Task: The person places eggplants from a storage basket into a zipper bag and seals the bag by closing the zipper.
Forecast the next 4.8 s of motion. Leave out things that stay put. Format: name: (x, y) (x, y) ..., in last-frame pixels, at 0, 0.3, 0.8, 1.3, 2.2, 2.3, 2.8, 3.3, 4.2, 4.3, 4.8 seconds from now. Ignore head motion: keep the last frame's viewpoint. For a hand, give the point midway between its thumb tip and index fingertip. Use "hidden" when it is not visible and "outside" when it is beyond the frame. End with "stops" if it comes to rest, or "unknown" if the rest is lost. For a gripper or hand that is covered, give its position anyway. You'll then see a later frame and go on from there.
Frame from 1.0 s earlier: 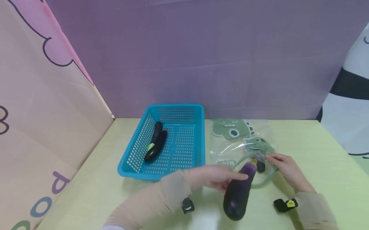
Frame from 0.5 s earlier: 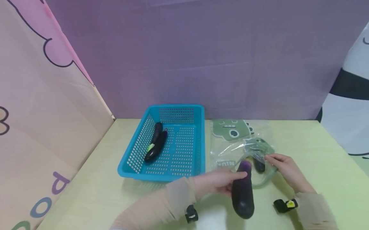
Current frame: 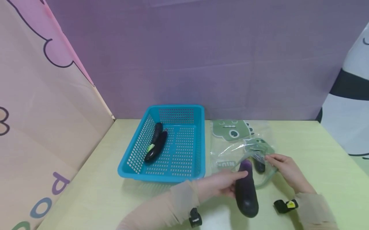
thick purple eggplant: (246, 189) (247, 188) (249, 187) (254, 185) (254, 182) (255, 181) (254, 176) (253, 176) (252, 171) stops
left hand: (248, 177) (249, 176) (251, 176) (255, 173) (255, 170) (255, 169) (252, 163) (252, 164) (252, 161) stops

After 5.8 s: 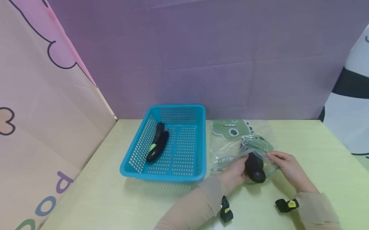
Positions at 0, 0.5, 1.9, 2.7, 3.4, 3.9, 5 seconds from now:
thick purple eggplant: (254, 165) (253, 164) (254, 164) (254, 165) (253, 162) (253, 158) (253, 158)
left hand: (251, 153) (250, 151) (252, 150) (257, 159) (256, 156) stops

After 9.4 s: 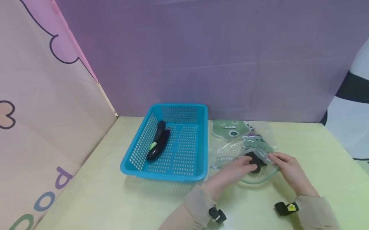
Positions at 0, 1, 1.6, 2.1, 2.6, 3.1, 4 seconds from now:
left hand: (256, 161) (251, 161) (229, 144) (201, 130) (197, 129) (200, 128) (196, 121)

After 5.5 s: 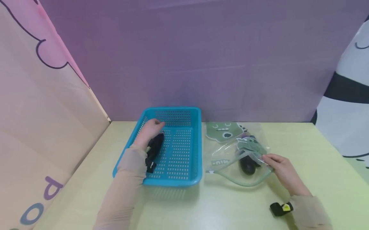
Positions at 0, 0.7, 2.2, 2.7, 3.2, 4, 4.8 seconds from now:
slender glossy eggplant: (156, 148) (156, 148) (156, 148) (157, 149) (161, 148) (164, 149) (165, 149)
left hand: (163, 123) (160, 130) unknown

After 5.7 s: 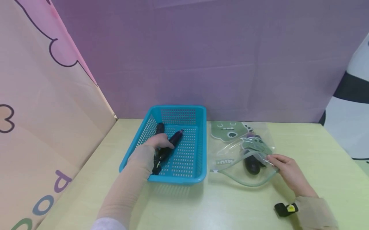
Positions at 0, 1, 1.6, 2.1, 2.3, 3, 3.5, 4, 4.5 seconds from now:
slender glossy eggplant: (170, 146) (172, 138) (175, 134) (176, 129) (176, 128) (176, 124) (176, 122) (181, 119) (189, 120)
left hand: (172, 145) (174, 138) (177, 133) (179, 129) (178, 128) (179, 124) (180, 121) (184, 119) (193, 120)

